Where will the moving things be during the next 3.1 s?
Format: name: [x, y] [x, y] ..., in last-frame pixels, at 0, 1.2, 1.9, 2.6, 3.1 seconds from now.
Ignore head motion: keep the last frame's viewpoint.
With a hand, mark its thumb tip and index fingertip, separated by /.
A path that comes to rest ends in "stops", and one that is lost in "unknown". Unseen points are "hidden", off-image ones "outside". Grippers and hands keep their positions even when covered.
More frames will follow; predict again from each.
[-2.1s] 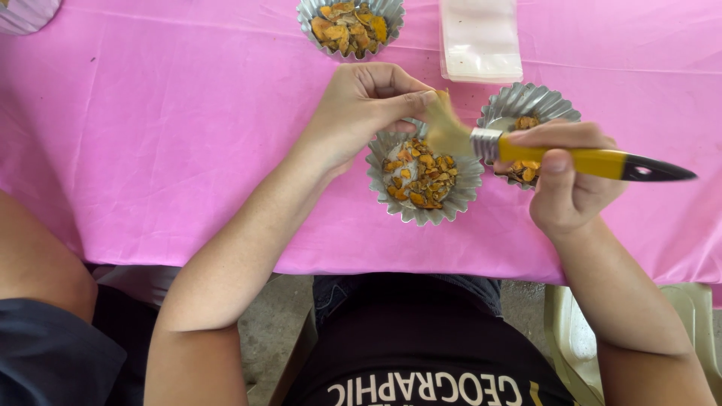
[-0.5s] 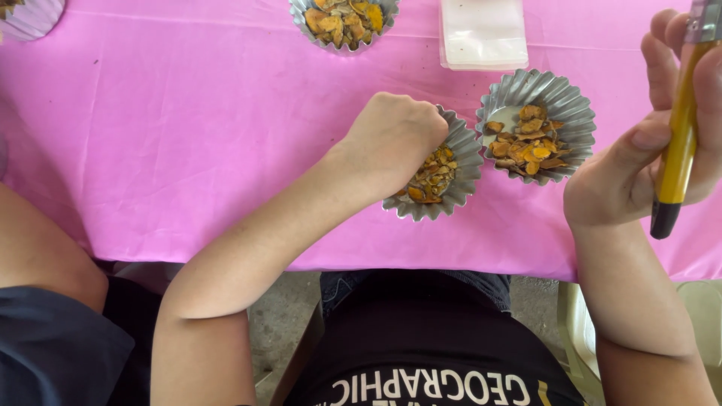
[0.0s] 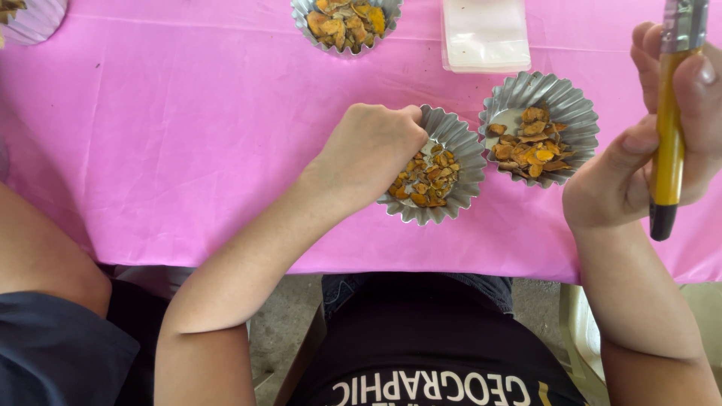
yellow-handled paintbrush: [676, 85] [621, 87] [603, 84] [663, 144] [509, 187]
left hand: [379, 141]/[391, 159] [417, 123]/[409, 121] [442, 123]/[440, 118] [513, 112]/[517, 114] [399, 131]/[404, 104]
right hand: [662, 128]/[695, 72] [610, 130]/[635, 67] [575, 116]/[587, 91] outside/[676, 127] [494, 201]/[503, 173]

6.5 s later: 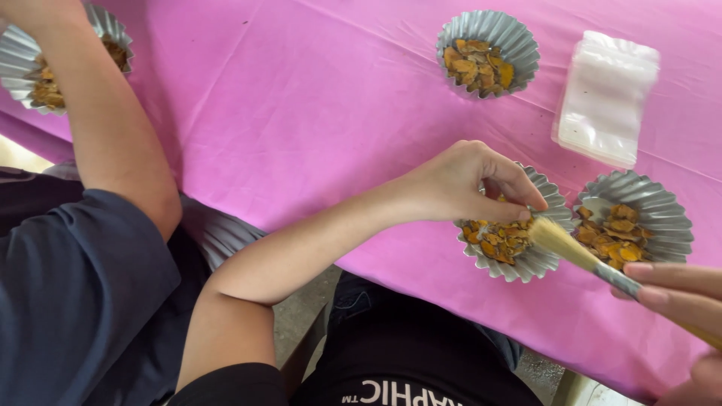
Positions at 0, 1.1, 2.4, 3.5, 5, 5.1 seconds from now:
yellow-handled paintbrush: [649, 298] [656, 274] outside [687, 220] [653, 193] [609, 182]
dried turmeric slice: [531, 214] [523, 198] hidden hidden hidden hidden
dried turmeric slice: hidden hidden hidden [553, 194] [570, 186] [571, 183]
left hand: [529, 219]/[545, 211] [519, 207]/[547, 163] [516, 180]/[532, 199] [540, 191]/[571, 148] [555, 180]/[572, 177] [562, 178]/[580, 169]
right hand: [674, 342]/[651, 287] [649, 292]/[612, 246] outside [694, 197]/[653, 193] [611, 218]/[626, 202] [574, 208]/[580, 200]

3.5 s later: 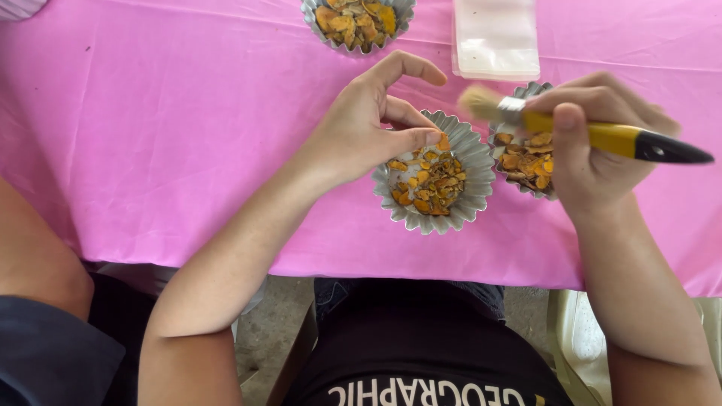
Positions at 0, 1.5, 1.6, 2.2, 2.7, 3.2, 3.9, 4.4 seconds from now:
yellow-handled paintbrush: [570, 126] [528, 110] [487, 111] [509, 102] [549, 141] [576, 139] [587, 141] outside
dried turmeric slice: [442, 141] [453, 127] [453, 124] [464, 122] [435, 97] [440, 100] [443, 113] [488, 137]
left hand: [430, 142]/[442, 87] [438, 126]/[450, 119] [443, 121]/[456, 107] [450, 128]/[461, 119] [429, 102]/[435, 90] [433, 107]/[438, 101] [439, 120]/[431, 57] [479, 140]/[491, 132]
right hand: [566, 102]/[537, 107] [500, 148]/[507, 128] [464, 149]/[467, 139] [491, 119]/[496, 121] [546, 143]/[524, 121] [586, 149]/[562, 122] [597, 147]/[576, 120] outside/[716, 29]

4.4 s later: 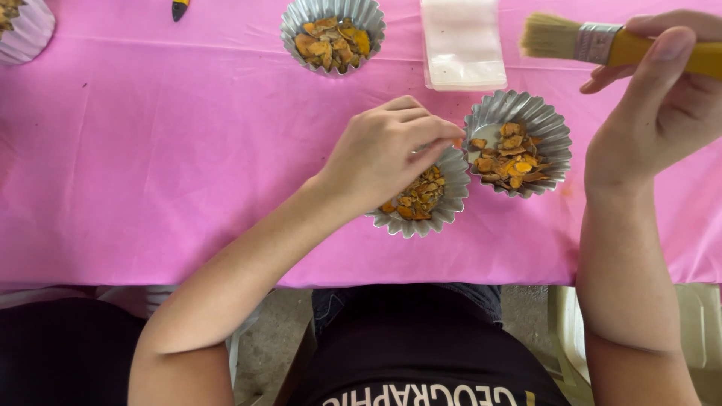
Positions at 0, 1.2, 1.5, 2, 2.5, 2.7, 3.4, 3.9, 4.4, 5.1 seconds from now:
yellow-handled paintbrush: [654, 53] [564, 107] [514, 180] [496, 172] [520, 139] [493, 137] [508, 124] [520, 167] [525, 142] [481, 160]
dried turmeric slice: hidden hidden [406, 146] [406, 141] [406, 135] [404, 139] [409, 137] [408, 137] [403, 122] [405, 122]
left hand: [450, 145]/[460, 138] [394, 171]/[400, 170] [401, 151]/[412, 148] [396, 152]/[412, 145] [402, 145]/[405, 136] [404, 146]/[407, 141] [405, 150]/[408, 140] [407, 147]/[408, 137] [409, 136]/[418, 115] [392, 110]/[402, 102]
right hand: [686, 32]/[640, 34] [561, 96]/[546, 80] [498, 190]/[488, 163] [476, 167]/[463, 155] [501, 132]/[495, 122] [471, 123]/[469, 119] [483, 110]/[483, 105] [512, 169]/[495, 154] [512, 144]/[503, 119] [459, 167]/[456, 143]

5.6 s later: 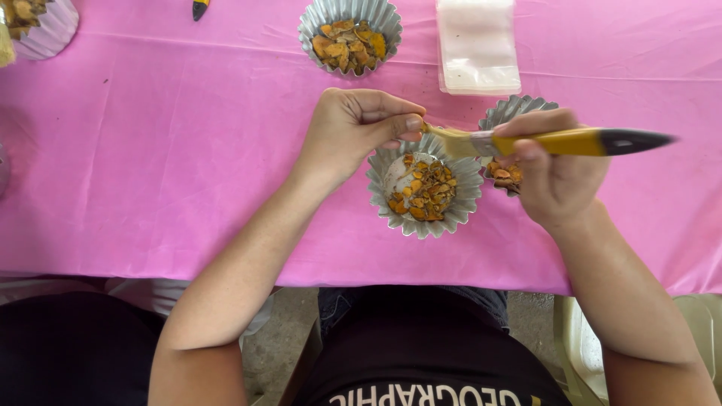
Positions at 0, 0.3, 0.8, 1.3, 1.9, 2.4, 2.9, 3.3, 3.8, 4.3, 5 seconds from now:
yellow-handled paintbrush: [539, 143] [541, 127] [574, 127] [562, 134] [563, 128] [567, 146] [530, 169] [669, 94] [660, 85] [637, 94] [592, 112]
dried turmeric slice: [423, 126] [425, 127] [438, 148] [437, 139] [436, 128] [434, 120] [461, 135] [483, 147] hidden hidden hidden
left hand: [419, 120]/[421, 110] [420, 125]/[425, 115] [434, 149]/[439, 131] [428, 140]/[433, 125] [426, 128]/[430, 116] [422, 113]/[426, 115] [415, 116]/[422, 119] [485, 144]/[482, 141] [447, 173]/[440, 189] [380, 179]/[388, 191] [377, 172]/[395, 190]
right hand: [532, 142]/[508, 129] [541, 129]/[504, 119] [613, 129]/[564, 111] [574, 140]/[531, 121] [566, 135]/[519, 125] [556, 150]/[530, 122] [533, 187]/[497, 145] outside/[668, 78] [713, 110]/[657, 73] [685, 120]/[639, 85] [628, 130]/[589, 96]

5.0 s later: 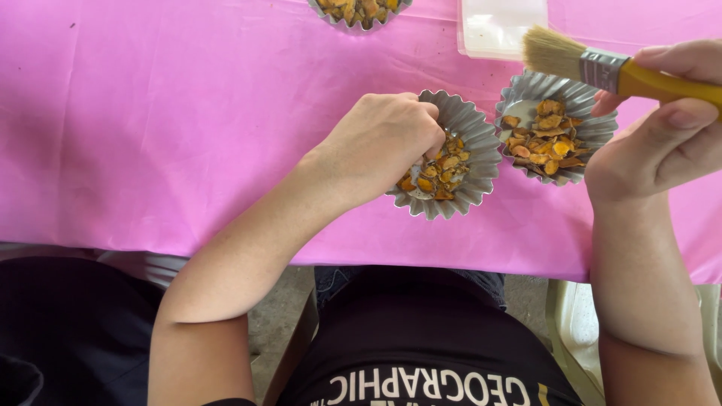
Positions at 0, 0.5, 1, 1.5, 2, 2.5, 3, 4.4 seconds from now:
yellow-handled paintbrush: [651, 82] [588, 165] [549, 125] [589, 152] [542, 134] [586, 124] [610, 104] [584, 85]
dried turmeric slice: hidden hidden hidden [446, 122] [450, 121] [455, 120] [453, 115] [455, 102]
left hand: [384, 144]/[404, 165] [447, 123]/[459, 118] [434, 127]/[458, 67] [431, 126]/[462, 58] [425, 127]/[459, 58] [442, 129]/[462, 66] [439, 122]/[464, 60] [442, 117]/[462, 38]
right hand: [698, 106]/[646, 62] [606, 173]/[573, 155] [546, 129]/[516, 105] [601, 174]/[552, 130] [537, 124]/[504, 118] [579, 138]/[543, 97] [605, 111]/[577, 74] [584, 87]/[544, 77]

